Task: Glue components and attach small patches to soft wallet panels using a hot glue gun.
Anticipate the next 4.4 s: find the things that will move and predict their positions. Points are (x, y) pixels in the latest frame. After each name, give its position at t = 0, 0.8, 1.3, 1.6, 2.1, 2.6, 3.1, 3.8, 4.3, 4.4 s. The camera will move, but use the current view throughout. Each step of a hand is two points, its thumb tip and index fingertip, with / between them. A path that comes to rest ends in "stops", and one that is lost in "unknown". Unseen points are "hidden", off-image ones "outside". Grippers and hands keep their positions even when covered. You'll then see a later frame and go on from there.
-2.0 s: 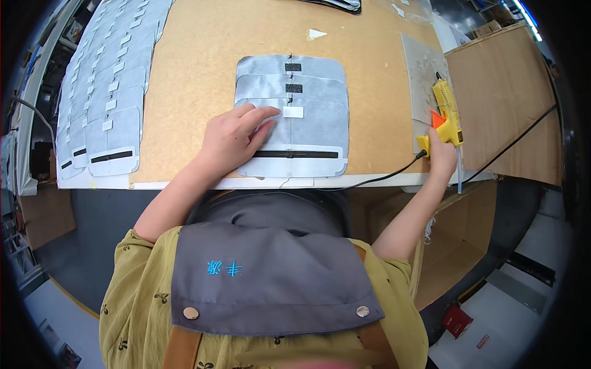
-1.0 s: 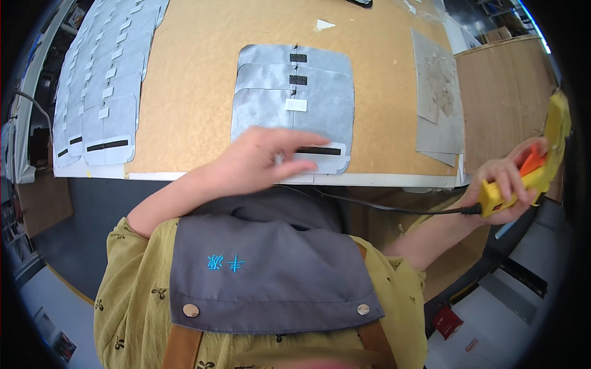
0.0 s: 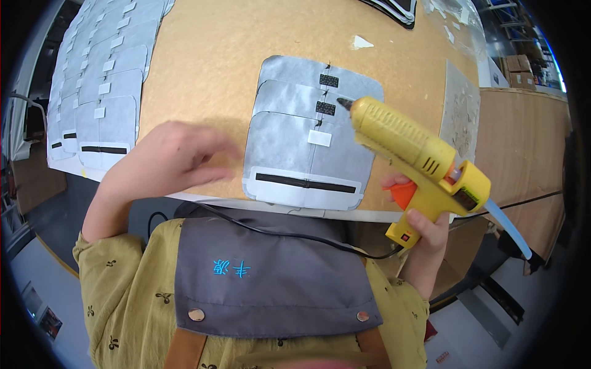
yellow hot glue gun: (423, 166) (403, 165) (403, 164) (405, 164) (403, 160) (407, 162) (406, 171) (399, 160) (406, 168) (407, 169)
left hand: (226, 186)/(233, 165) (270, 132)/(281, 103) (270, 132)/(283, 102) (270, 131)/(283, 101) (269, 132)/(282, 103) (268, 131)/(282, 102) (271, 130)/(283, 102) stops
right hand: (411, 221)/(405, 168) (393, 211)/(393, 171) (394, 210)/(392, 173) (394, 210)/(392, 175) (393, 204)/(390, 171) (401, 200)/(392, 179) (397, 211)/(395, 178) (392, 203)/(389, 169) (397, 209)/(394, 177) (400, 208)/(395, 180)

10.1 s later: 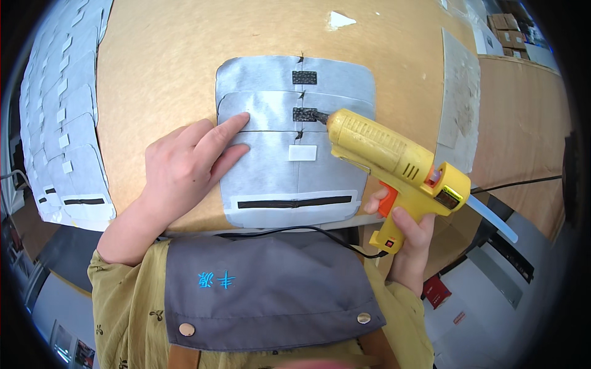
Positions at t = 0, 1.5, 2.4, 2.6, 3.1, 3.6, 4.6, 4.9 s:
yellow hot glue gun: (401, 167) (402, 168) (474, 140) (469, 129) (467, 139) stops
bunch of white patches: hidden hidden (198, 183) (205, 196) (252, 202) (232, 185) (250, 192) (251, 165)
small white rectangular patch: hidden hidden hidden hidden hidden (289, 200) (302, 203) (307, 169)
right hand: (394, 211)/(388, 172) (395, 214)/(390, 176) (478, 154)/(469, 137) (475, 152)/(464, 135) (419, 190)/(425, 187) (310, 198)/(319, 188) (315, 196)/(317, 193) (314, 180)/(324, 174)

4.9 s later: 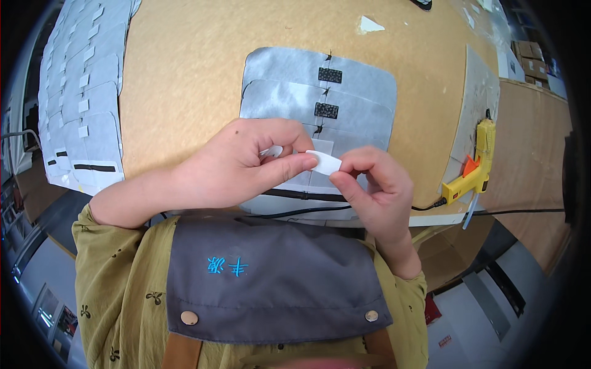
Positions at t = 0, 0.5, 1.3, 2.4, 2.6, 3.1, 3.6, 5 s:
yellow hot glue gun: (480, 161) (480, 161) (480, 161) (480, 161) (480, 161) (480, 161) (466, 159) (496, 199)
small white rectangular patch: (324, 163) (328, 112) (326, 110) (328, 110) (326, 110) (315, 111) (330, 111) (330, 111)
left hand: (308, 166)/(301, 167) (289, 124)/(296, 113) (277, 135)/(319, 115) (276, 128)/(320, 113) (276, 125)/(317, 111) (268, 127)/(307, 114) (252, 108)/(277, 81) (248, 115)/(264, 102)
right hand: (330, 176)/(340, 171) (338, 125)/(347, 130) (338, 148)/(340, 119) (334, 149)/(334, 119) (333, 147)/(335, 115) (325, 145)/(323, 119) (455, 173)/(458, 182) (448, 237)/(483, 193)

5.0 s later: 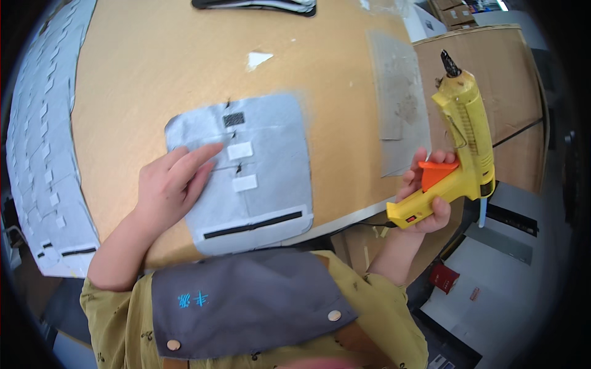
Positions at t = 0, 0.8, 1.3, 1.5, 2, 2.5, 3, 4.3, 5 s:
yellow hot glue gun: (466, 152) (457, 149) (384, 129) (380, 130) (371, 130) (371, 130) (364, 125) (369, 132) (380, 134)
left hand: (206, 166)/(218, 148) (198, 174)/(209, 159) (226, 137)/(231, 110) stops
right hand: (436, 206)/(451, 153) (435, 206)/(447, 163) (413, 189)/(382, 141) (401, 187)/(377, 140) (390, 186)/(372, 141) (388, 184)/(370, 140) (383, 180)/(365, 137) (387, 181)/(363, 159) (395, 180)/(374, 157)

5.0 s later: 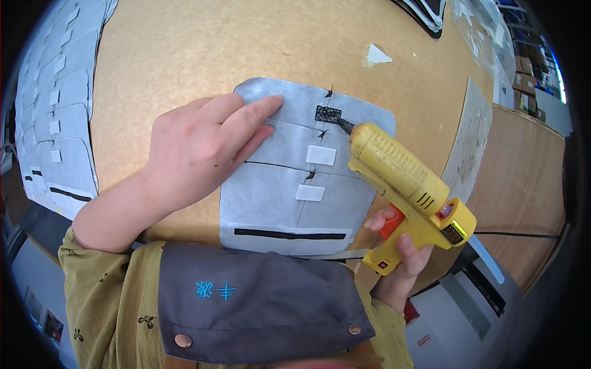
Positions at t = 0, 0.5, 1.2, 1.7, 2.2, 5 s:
right hand: (403, 236)/(395, 200) (391, 234)/(392, 188) (395, 233)/(396, 188) (397, 236)/(398, 190) stops

